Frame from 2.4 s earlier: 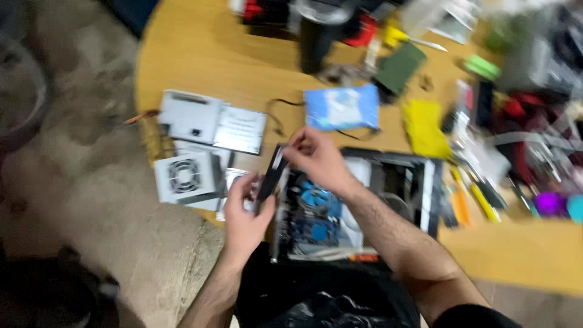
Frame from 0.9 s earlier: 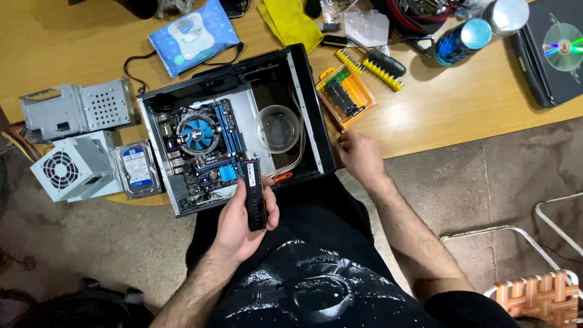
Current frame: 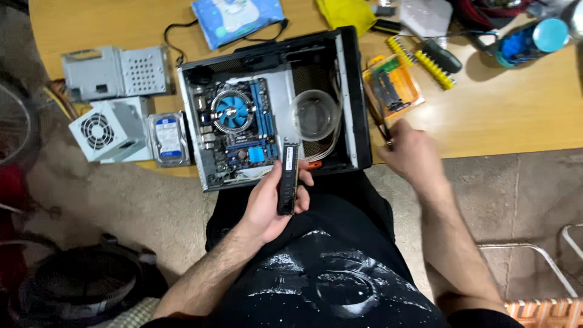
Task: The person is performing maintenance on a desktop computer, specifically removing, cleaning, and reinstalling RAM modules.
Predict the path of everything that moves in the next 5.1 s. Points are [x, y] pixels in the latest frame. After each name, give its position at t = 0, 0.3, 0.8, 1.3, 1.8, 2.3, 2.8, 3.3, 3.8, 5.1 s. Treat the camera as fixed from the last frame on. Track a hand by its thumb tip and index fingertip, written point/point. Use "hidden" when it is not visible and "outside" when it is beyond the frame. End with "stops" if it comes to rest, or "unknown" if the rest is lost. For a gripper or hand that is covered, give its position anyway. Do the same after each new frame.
black RAM stick: [288, 179] [283, 176] [286, 181] [280, 180] [273, 181] [267, 181] [265, 182] stops
long black paintbrush: [376, 115] [441, 149] [366, 200] [362, 219] [354, 231] [340, 233] [341, 228] [360, 226] [351, 227] [328, 224]
left hand: [277, 161]/[307, 163] [272, 166]/[300, 157] [274, 176]/[304, 164] [272, 173]/[300, 160] [264, 175]/[291, 161] [257, 175]/[284, 162] [257, 176]/[282, 165] [257, 176]/[283, 165] [253, 177]/[278, 165] [255, 181]/[281, 167]
right hand: [381, 150]/[390, 138] [376, 176]/[388, 171] [298, 208]/[313, 197] [308, 203]/[319, 196] [293, 217]/[306, 209] [286, 227]/[293, 222] [288, 218]/[294, 212] [295, 207]/[309, 210] [290, 221]/[300, 223] [268, 215]/[277, 211]

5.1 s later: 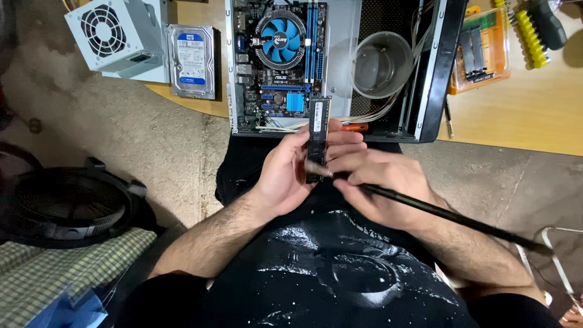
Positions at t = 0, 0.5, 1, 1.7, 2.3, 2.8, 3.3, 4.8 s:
black RAM stick: [317, 140] [314, 139] [315, 138] [316, 141] [316, 141] [317, 144] [321, 142] [322, 153]
long black paintbrush: [428, 208] [406, 231] [419, 234] [432, 218] [419, 206] [458, 201] [428, 222] [439, 202]
left hand: [310, 133]/[344, 122] [306, 133]/[339, 123] [308, 133]/[342, 123] [307, 134]/[342, 125] [305, 136]/[333, 126] [306, 129]/[345, 126] [319, 137]/[346, 123] [319, 148]/[344, 139]
right hand: [332, 179]/[348, 177] [330, 204]/[331, 205] [341, 190]/[351, 200] [343, 178]/[355, 188] [334, 161]/[341, 172] [361, 172]/[379, 172] [350, 178]/[360, 191] [356, 169]/[373, 180]

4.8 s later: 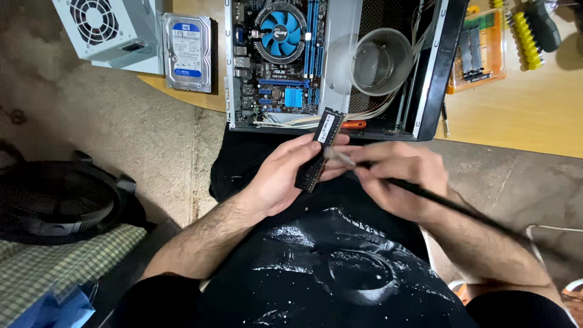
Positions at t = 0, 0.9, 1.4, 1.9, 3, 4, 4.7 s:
black RAM stick: [320, 149] [320, 157] [325, 154] [323, 157] [321, 161] [321, 157] [307, 147]
long black paintbrush: [437, 200] [465, 189] [446, 206] [484, 177] [440, 197] [494, 146] [479, 185]
left hand: [317, 144]/[343, 136] [322, 149]/[349, 143] [322, 154]/[349, 149] [321, 153]/[346, 151] [323, 153]/[347, 152] [318, 153]/[336, 148] [297, 123]/[338, 112]
right hand: [355, 166]/[371, 177] [376, 134]/[393, 149] [351, 154]/[366, 173] [385, 131]/[406, 146] [372, 144]/[393, 162] [408, 121]/[414, 115] [399, 160]/[428, 158]

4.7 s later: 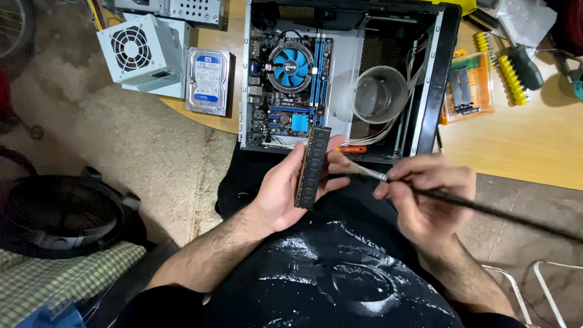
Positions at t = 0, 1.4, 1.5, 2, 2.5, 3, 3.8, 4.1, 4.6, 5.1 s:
black RAM stick: [312, 168] [315, 169] [315, 168] [314, 168] [317, 176] stops
long black paintbrush: [465, 203] [425, 229] [422, 230] [407, 244] [431, 242] [453, 222] [456, 200] [474, 198] [468, 212] [446, 206]
left hand: [304, 146]/[340, 137] [311, 147]/[344, 147] [311, 145]/[344, 145] [309, 147]/[342, 147] [314, 153]/[347, 155] stops
right hand: [394, 180]/[420, 179] [335, 196]/[347, 203] [345, 187]/[354, 197] [328, 222]/[337, 220] [343, 203]/[352, 215] [360, 182]/[362, 199] [369, 153]/[377, 168] [377, 151]/[393, 168] [375, 171]/[378, 191] [359, 177]/[363, 193]

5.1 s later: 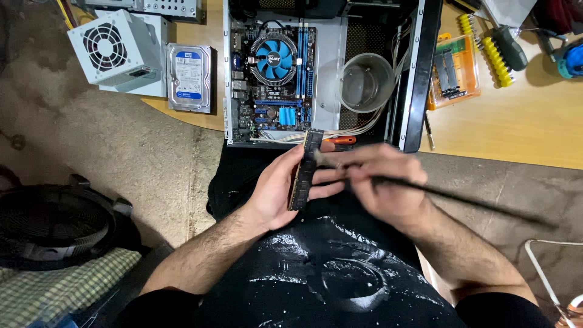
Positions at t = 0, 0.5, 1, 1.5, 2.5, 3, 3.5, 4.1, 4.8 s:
black RAM stick: [305, 169] [303, 165] [303, 164] [303, 167] [305, 172] [303, 175] [304, 173] [303, 161] [308, 151]
long black paintbrush: [435, 192] [401, 225] [406, 235] [403, 242] [423, 212] [445, 200] [453, 136] [463, 90] hidden
left hand: [303, 149]/[333, 148] [301, 143]/[332, 143] [300, 142]/[333, 141] [301, 144]/[334, 144] [306, 150]/[335, 151] [308, 153]/[338, 153] [304, 152]/[335, 152] [297, 138]/[327, 132] [294, 127]/[332, 121]
right hand: [346, 168]/[351, 184] [323, 204]/[335, 217] [321, 208]/[332, 206] [322, 206]/[328, 207] [341, 175]/[348, 187] [351, 160]/[359, 169] [370, 119]/[366, 130] [448, 126]/[449, 111] [432, 114]/[433, 106]

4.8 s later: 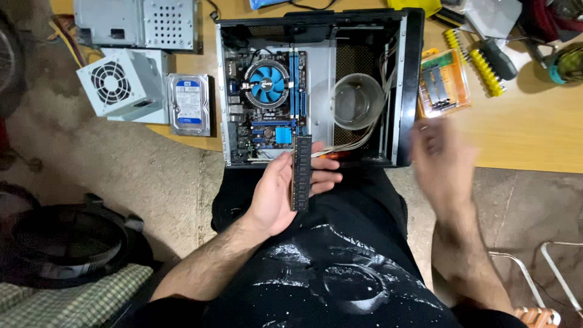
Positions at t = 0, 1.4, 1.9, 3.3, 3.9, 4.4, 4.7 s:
black RAM stick: [302, 173] [323, 113] [309, 79] [305, 83] stops
left hand: [288, 153]/[324, 144] [321, 155]/[304, 126] [312, 118]/[308, 110] [305, 129]/[296, 117] [308, 119]/[300, 119] stops
right hand: [420, 131]/[421, 124] [329, 100]/[339, 70] [314, 63]/[311, 48] [304, 76]/[301, 49] stops

